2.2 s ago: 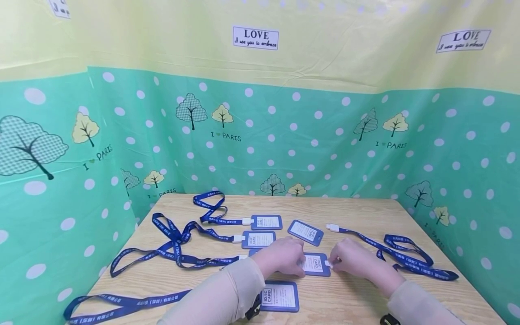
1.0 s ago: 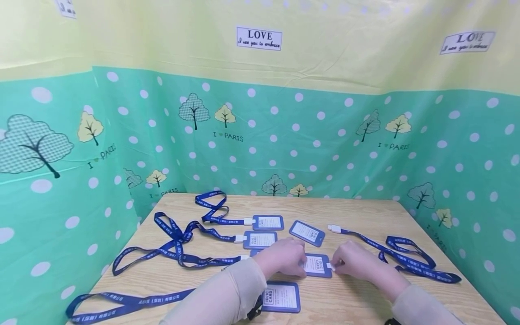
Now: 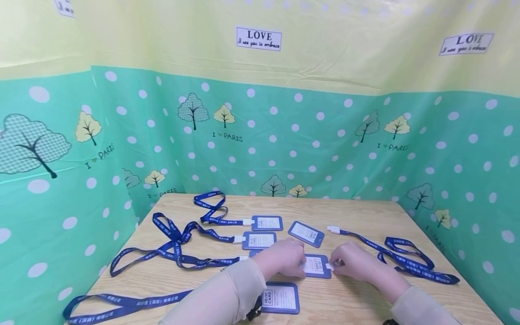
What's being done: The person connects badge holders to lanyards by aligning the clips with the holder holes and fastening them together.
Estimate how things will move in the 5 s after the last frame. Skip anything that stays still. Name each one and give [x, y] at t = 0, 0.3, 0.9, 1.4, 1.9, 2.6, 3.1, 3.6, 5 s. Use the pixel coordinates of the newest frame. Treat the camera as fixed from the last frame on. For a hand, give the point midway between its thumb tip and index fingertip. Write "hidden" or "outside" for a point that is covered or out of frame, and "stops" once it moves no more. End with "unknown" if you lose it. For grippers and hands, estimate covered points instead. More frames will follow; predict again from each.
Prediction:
blue lanyard with white clip: [381, 259] [381, 258] [370, 273] stops
left hand: [303, 276] [302, 276] [311, 262] [315, 236] [312, 220] [306, 211] [304, 209] [303, 211] [300, 219]
right hand: [330, 272] [329, 268] [330, 246] [335, 225] [338, 207] [336, 197] [335, 197] [332, 203] [334, 222]

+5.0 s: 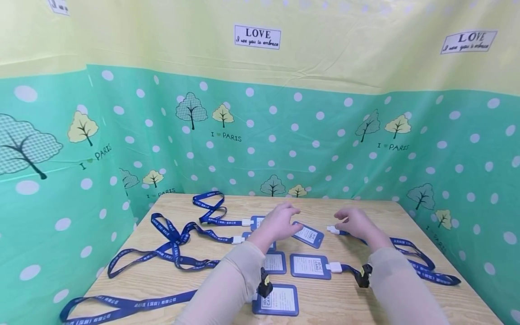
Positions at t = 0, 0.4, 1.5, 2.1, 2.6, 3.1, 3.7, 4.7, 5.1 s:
left hand: [299, 219] [301, 223] [301, 225] [302, 228] [304, 233] [306, 240] [305, 240] [303, 236] [300, 241]
right hand: [334, 223] [333, 227] [332, 234] [335, 237] [337, 242] [338, 248] stops

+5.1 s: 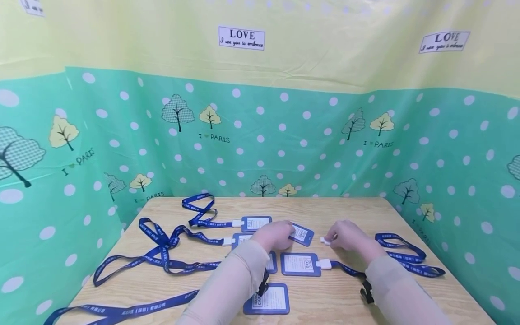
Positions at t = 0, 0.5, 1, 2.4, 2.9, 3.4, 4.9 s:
left hand: [291, 239] [290, 245] [288, 241] [285, 246] stops

